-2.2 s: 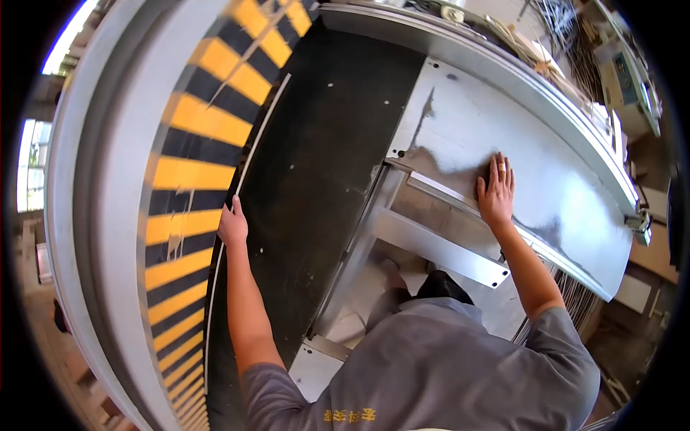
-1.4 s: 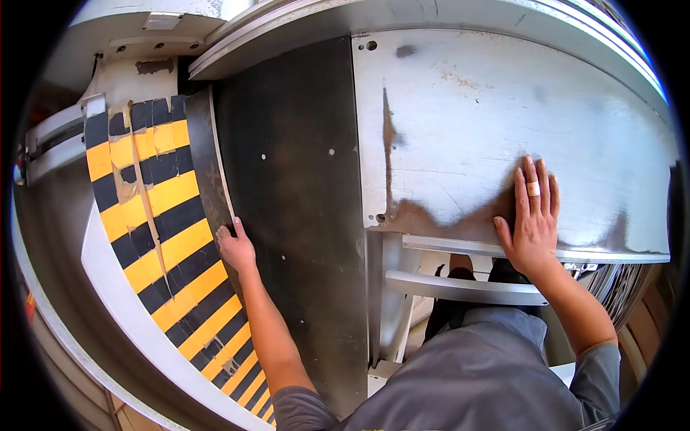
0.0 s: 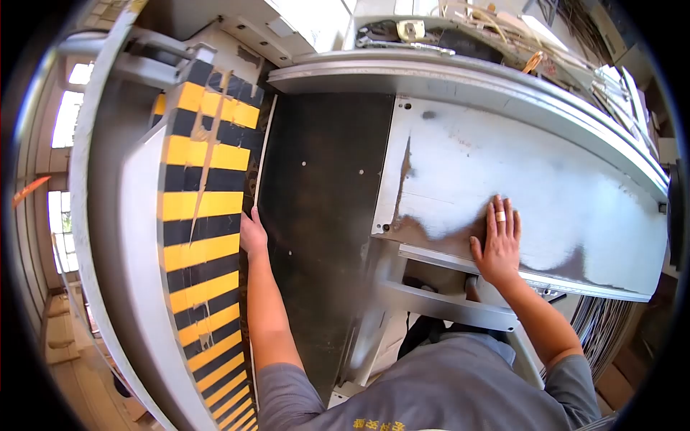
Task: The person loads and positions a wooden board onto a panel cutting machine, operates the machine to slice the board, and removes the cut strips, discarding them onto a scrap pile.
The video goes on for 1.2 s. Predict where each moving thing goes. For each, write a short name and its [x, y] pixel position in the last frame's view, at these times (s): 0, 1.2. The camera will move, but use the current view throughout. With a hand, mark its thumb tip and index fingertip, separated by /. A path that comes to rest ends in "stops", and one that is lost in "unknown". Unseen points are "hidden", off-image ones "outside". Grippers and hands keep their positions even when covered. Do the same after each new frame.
black board with TRX print: [254, 178] [86, 304]
left hand: [253, 209]/[238, 209] [330, 430]/outside
right hand: [476, 239]/[494, 205] [418, 215]/[433, 177]

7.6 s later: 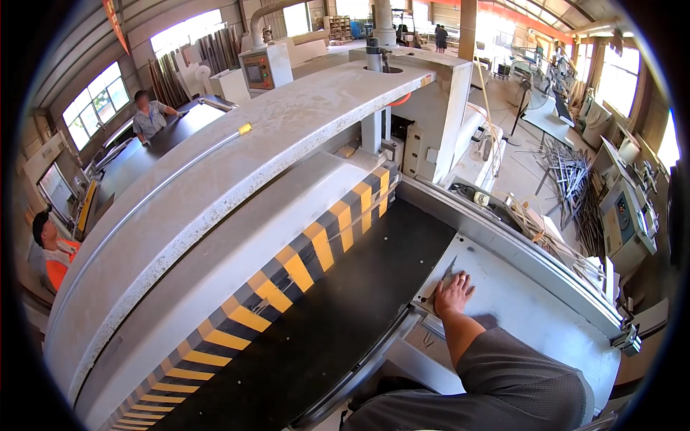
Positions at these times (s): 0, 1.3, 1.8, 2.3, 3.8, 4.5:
long black cut strip: hidden hidden hidden hidden [367, 379] outside

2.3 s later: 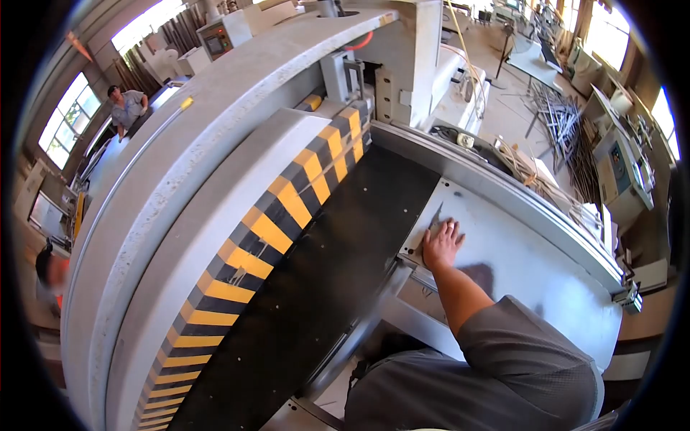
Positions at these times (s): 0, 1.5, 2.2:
long black cut strip: hidden [359, 341] [403, 430]
left hand: [258, 417]/[249, 419] [365, 375]/[343, 369] outside
right hand: [428, 231]/[448, 220] [427, 246]/[438, 226] [460, 341]/[458, 326]

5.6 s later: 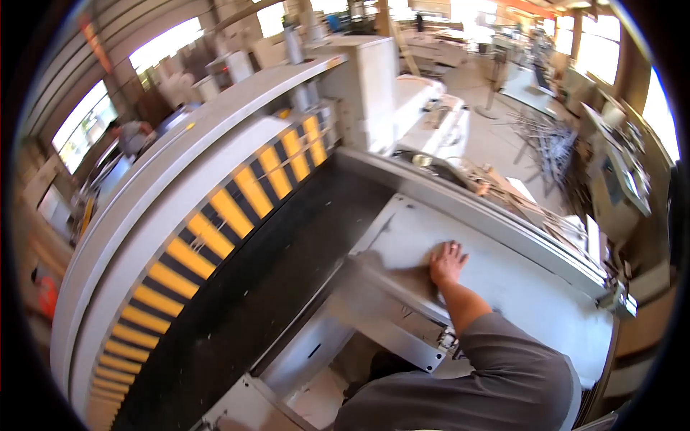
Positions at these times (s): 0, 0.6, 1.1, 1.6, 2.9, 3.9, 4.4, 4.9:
black board with TRX print: hidden hidden hidden hidden [171, 381] [182, 395] stops

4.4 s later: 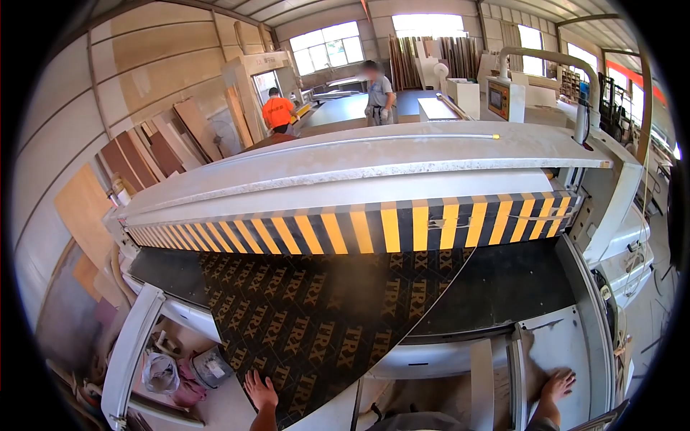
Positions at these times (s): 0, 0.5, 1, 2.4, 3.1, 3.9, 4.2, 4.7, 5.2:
black board with TRX print: [323, 313] [322, 313] hidden [323, 310] [326, 307] [314, 300] [323, 302] [360, 291] [427, 280]
right hand: [560, 374]/[572, 373] [559, 375]/[572, 372] [559, 375]/[572, 372] [559, 375]/[572, 372] [466, 335]/[477, 317] [374, 322]/[388, 304] [382, 327]/[397, 310] [438, 307]/[456, 293] [451, 286]/[468, 275]

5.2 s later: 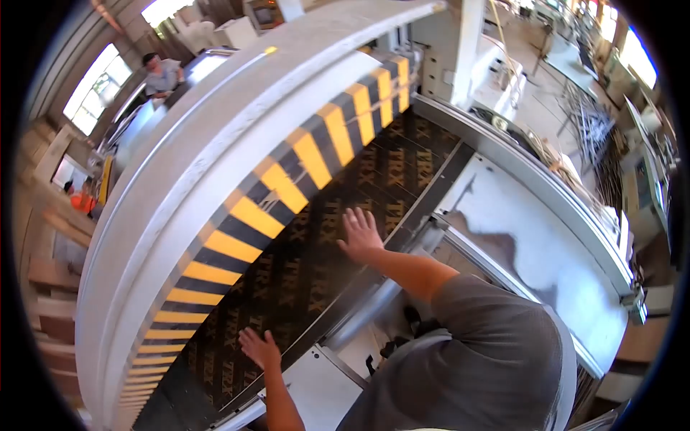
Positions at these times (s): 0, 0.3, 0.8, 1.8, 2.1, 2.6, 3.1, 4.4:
black board with TRX print: [313, 253] [322, 240] [326, 210] hidden hidden [180, 89] [169, 100] [167, 56]
left hand: [269, 332]/[247, 328] [327, 303]/[301, 284] [297, 273]/[278, 253] [273, 245]/[264, 244] [272, 244]/[263, 243] [266, 243]/[257, 242] [274, 243]/[264, 243] [123, 294]/[125, 285]
right hand: [340, 241]/[347, 214] [368, 224]/[372, 204] [439, 200]/[454, 186] [438, 199]/[453, 186] unknown

